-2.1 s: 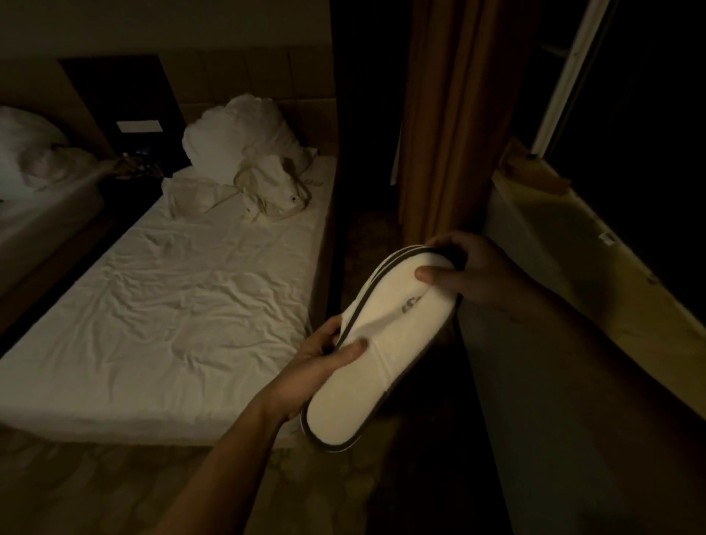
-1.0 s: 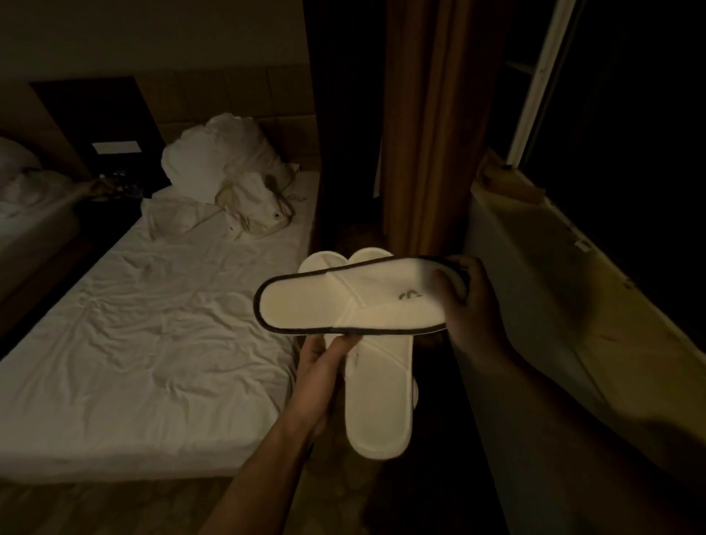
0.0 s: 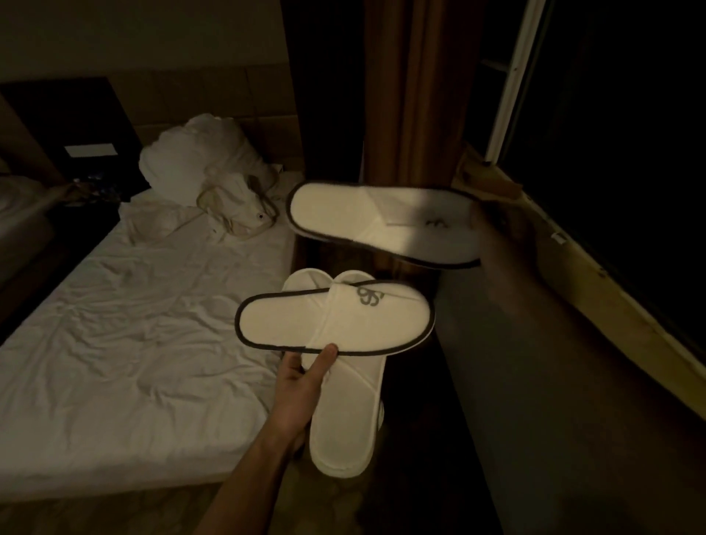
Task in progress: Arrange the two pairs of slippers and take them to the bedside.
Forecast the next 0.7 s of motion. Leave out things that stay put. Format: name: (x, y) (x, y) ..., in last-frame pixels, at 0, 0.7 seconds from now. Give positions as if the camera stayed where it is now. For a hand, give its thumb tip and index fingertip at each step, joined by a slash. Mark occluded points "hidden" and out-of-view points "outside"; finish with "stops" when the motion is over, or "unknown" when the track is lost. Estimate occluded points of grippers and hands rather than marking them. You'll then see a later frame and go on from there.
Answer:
white slipper with dark trim: (386, 224) (329, 327)
white slipper with dark trim: (335, 319) (326, 373)
all-white slipper with logo: (351, 386) (323, 432)
left hand: (331, 348)/(327, 332) (316, 384)/(312, 380)
right hand: (477, 202)/(478, 201) (383, 319)/(393, 295)

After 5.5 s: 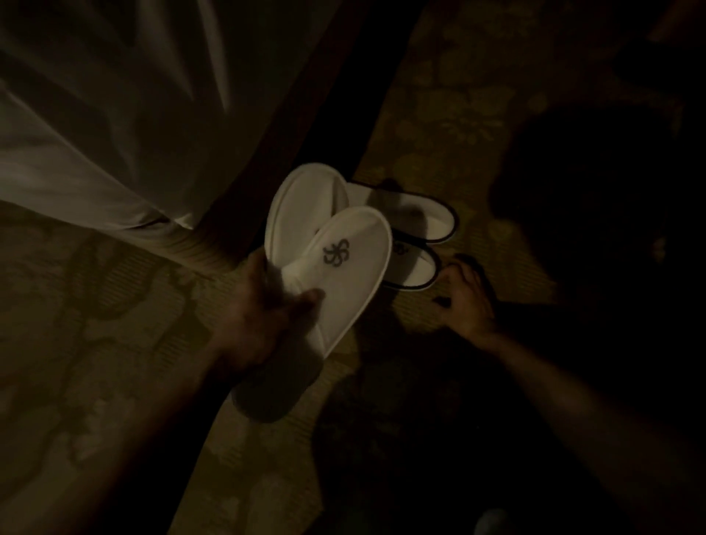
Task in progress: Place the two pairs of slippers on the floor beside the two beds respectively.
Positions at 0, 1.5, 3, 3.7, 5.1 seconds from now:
all-white slipper with logo: (318, 307) hidden hidden hidden outside
all-white slipper with logo: (296, 221) hidden hidden hidden outside

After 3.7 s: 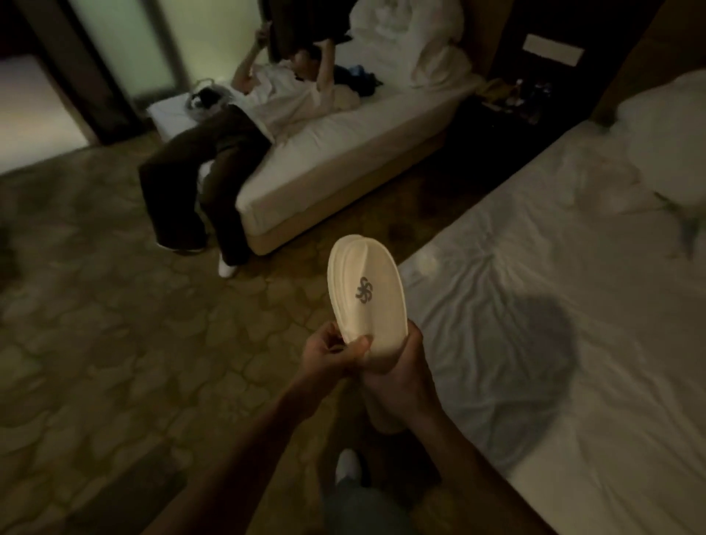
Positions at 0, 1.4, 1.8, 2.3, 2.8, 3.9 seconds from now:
all-white slipper with logo: (374, 325) (307, 274) (319, 285) (323, 281) (324, 281) (329, 285)
all-white slipper with logo: (338, 281) (297, 269) (312, 290) stops
left hand: (366, 341)/(359, 334) (299, 277)/(300, 277) (296, 280)/(298, 282) (303, 283)/(305, 283) stops
right hand: (345, 365)/(401, 313) (322, 303)/(339, 289) (333, 314)/(347, 300) (336, 304)/(342, 296) (329, 321)/(333, 307) (352, 314)/(355, 305)

